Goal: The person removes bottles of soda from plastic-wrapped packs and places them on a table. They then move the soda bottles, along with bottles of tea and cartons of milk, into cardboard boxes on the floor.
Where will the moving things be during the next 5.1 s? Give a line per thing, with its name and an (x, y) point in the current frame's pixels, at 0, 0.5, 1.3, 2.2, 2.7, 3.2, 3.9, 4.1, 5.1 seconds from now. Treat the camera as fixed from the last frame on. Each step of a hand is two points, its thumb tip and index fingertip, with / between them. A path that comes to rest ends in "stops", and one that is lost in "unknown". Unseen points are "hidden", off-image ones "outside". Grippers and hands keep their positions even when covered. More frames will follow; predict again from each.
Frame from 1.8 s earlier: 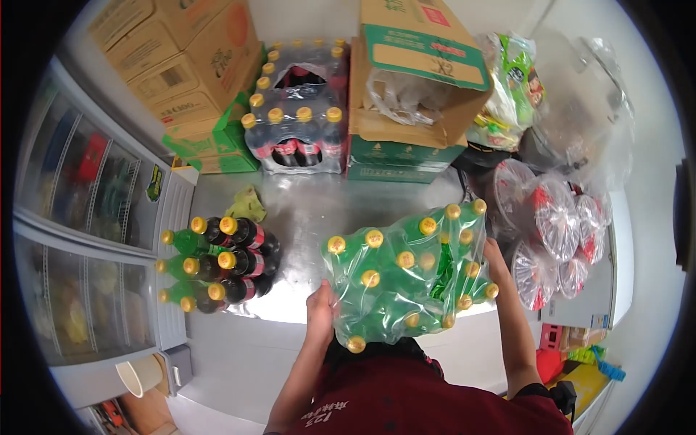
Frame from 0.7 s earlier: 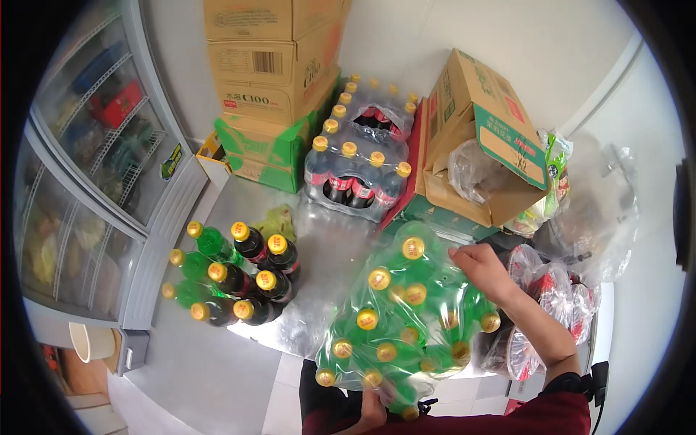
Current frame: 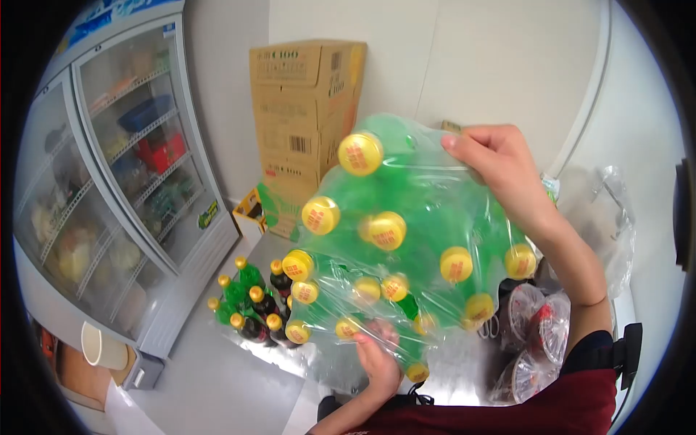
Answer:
plastic-wrapped pack of green soda bottles: (402, 245) (380, 144) (378, 168) stops
left hand: (356, 333)/(379, 327) (362, 142)/(372, 147) (358, 318)/(360, 318) (239, 396)/(244, 396) (208, 364)/(213, 363) (207, 360)/(210, 359) (165, 321)/(169, 322) (173, 329)/(176, 330) (160, 330)/(162, 332)
right hand: (447, 138)/(483, 171) (387, 67)/(396, 77) (455, 295)/(449, 292) (341, 376)/(335, 375) (330, 364)/(327, 366) (307, 360)/(305, 360) (236, 396)/(238, 400) (238, 392)/(239, 396) (216, 371)/(221, 374)

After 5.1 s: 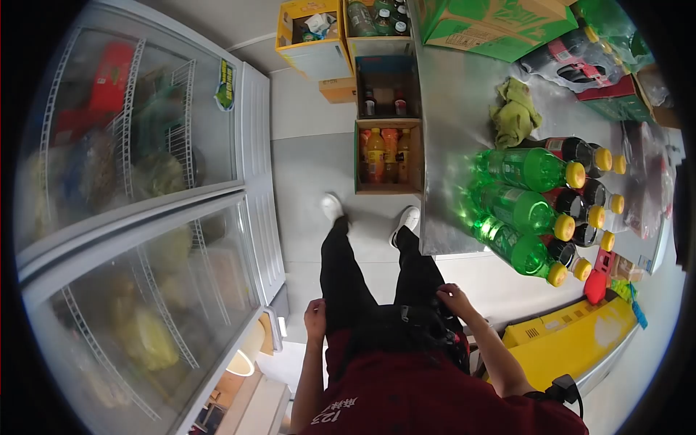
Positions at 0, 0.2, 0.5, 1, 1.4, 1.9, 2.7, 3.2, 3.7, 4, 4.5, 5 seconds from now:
dark drink bottle with white label: (370, 104) (370, 104) (370, 104) (370, 104) (370, 104) (370, 104) hidden hidden (397, 102) (403, 100) (402, 95) (400, 101)
left hand: (323, 301)/(323, 299) (308, 281)/(307, 279) (258, 241)/(262, 242) (267, 236)/(271, 237) (277, 219)/(280, 221) (327, 122)/(327, 119) (359, 100)/(353, 81) (357, 101)/(353, 82) (358, 101)/(352, 79) (358, 98)/(352, 78) (359, 99)/(353, 79) (362, 100)/(355, 82)
right hand: (437, 293)/(438, 289) (401, 288)/(401, 285) (351, 247)/(350, 242) (386, 136)/(392, 138) (372, 144)/(386, 142) (369, 135)/(374, 136) (368, 108)/(376, 104) (368, 103)/(379, 97) (389, 110)/(404, 98) (394, 108)/(410, 97) (396, 103)/(400, 88) (397, 103)/(400, 104)

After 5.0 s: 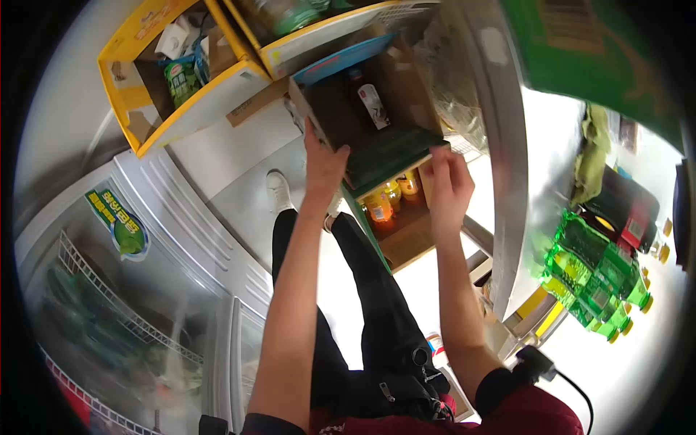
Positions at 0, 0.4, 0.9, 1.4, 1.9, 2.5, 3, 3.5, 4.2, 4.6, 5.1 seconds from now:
orange juice bottle with yellow cap: (378, 209) (377, 195) (381, 194) (386, 194) (445, 196) (322, 113) stops
orange juice bottle with yellow cap: (393, 194) (393, 194) (393, 194) (393, 194) hidden hidden (386, 186) (382, 186) (382, 128) (330, 100) (340, 100)
left hand: (337, 147)/(304, 116) (378, 232)/(350, 203) (360, 191)/(344, 166) (364, 186)/(350, 173) (359, 199)/(346, 179) (353, 191)/(344, 179) (352, 183)/(334, 166) (343, 191)/(331, 177) (341, 161)/(315, 140) (347, 158)/(317, 131) (344, 161)/(315, 132)
right hand: (422, 156)/(421, 149) (369, 202)/(386, 179) (369, 201)/(382, 181) (377, 190)/(390, 180) (468, 215)/(500, 209) (380, 115)/(379, 102) (380, 195)/(397, 176) (375, 192)/(393, 177) (395, 177)/(407, 123) (316, 98)/(330, 73) (311, 100)/(314, 92)

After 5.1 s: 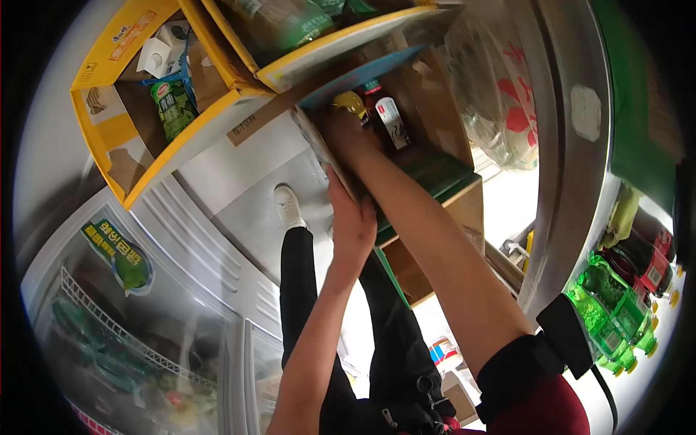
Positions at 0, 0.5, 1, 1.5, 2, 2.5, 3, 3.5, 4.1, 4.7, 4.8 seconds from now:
orange juice bottle with yellow cap: (351, 111) (351, 111) (355, 127) (364, 107) (360, 99) stops
orange juice bottle with yellow cap: hidden hidden hidden hidden hidden hidden hidden hidden (415, 207) (404, 224) (426, 241)
right hand: (324, 121)/(326, 110) (430, 202)/(422, 189) (332, 91)/(342, 80) (357, 105)/(368, 91) (316, 128)/(319, 111) (325, 128)/(323, 108) (353, 127)/(366, 109) (365, 112)/(370, 90) (403, 216)/(429, 202) (403, 230)/(412, 209) (424, 257)/(438, 239)

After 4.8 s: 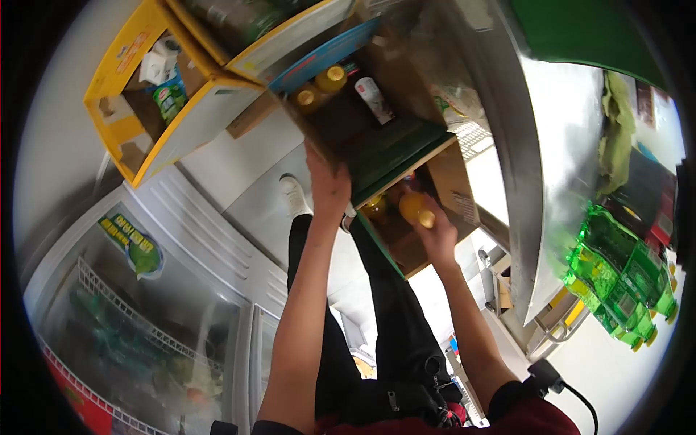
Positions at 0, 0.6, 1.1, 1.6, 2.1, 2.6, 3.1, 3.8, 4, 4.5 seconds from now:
orange juice bottle with yellow cap: (416, 209) (347, 107) (342, 108) (344, 109) (344, 109) (344, 109) (344, 109) (345, 101) stops
orange juice bottle with yellow cap: (375, 208) (375, 208) (375, 208) (371, 213) (396, 210) (354, 148) (324, 119) stops
right hand: (413, 223)/(424, 204) (346, 117)/(357, 93) (347, 109)/(345, 88) (359, 205)/(379, 191) (401, 226)/(417, 217) (373, 175)/(388, 142) (333, 125)/(343, 106) (342, 91)/(348, 95) (343, 88)/(342, 89) (413, 187)/(412, 177)

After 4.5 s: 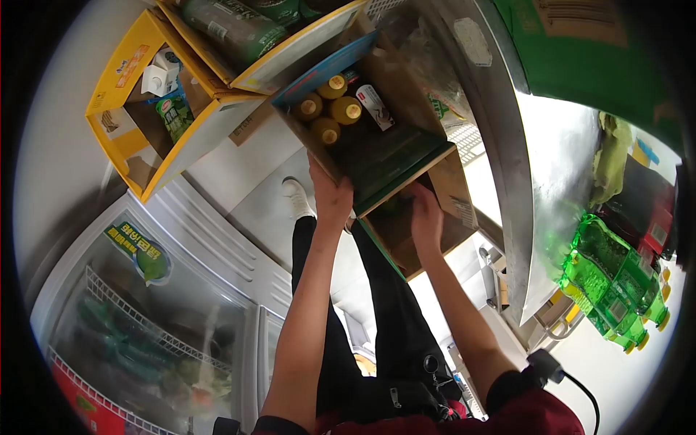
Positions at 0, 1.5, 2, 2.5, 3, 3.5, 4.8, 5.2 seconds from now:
dark bottle with red cap: hidden (352, 133) (353, 142) (358, 140) (365, 142) stops
left hand: (342, 180)/(315, 143) (347, 180)/(310, 150) (345, 178)/(310, 148) (345, 178)/(318, 143) (346, 179)/(317, 146) (343, 180)/(320, 146) (324, 242)/(321, 224) (126, 184)/(125, 169)
right hand: (413, 195)/(412, 185) (353, 149)/(352, 117) (358, 148)/(360, 134) (365, 140)/(368, 129) (409, 208)/(416, 198) (362, 185)/(370, 163) (387, 190)/(402, 173) (318, 256)/(314, 250)

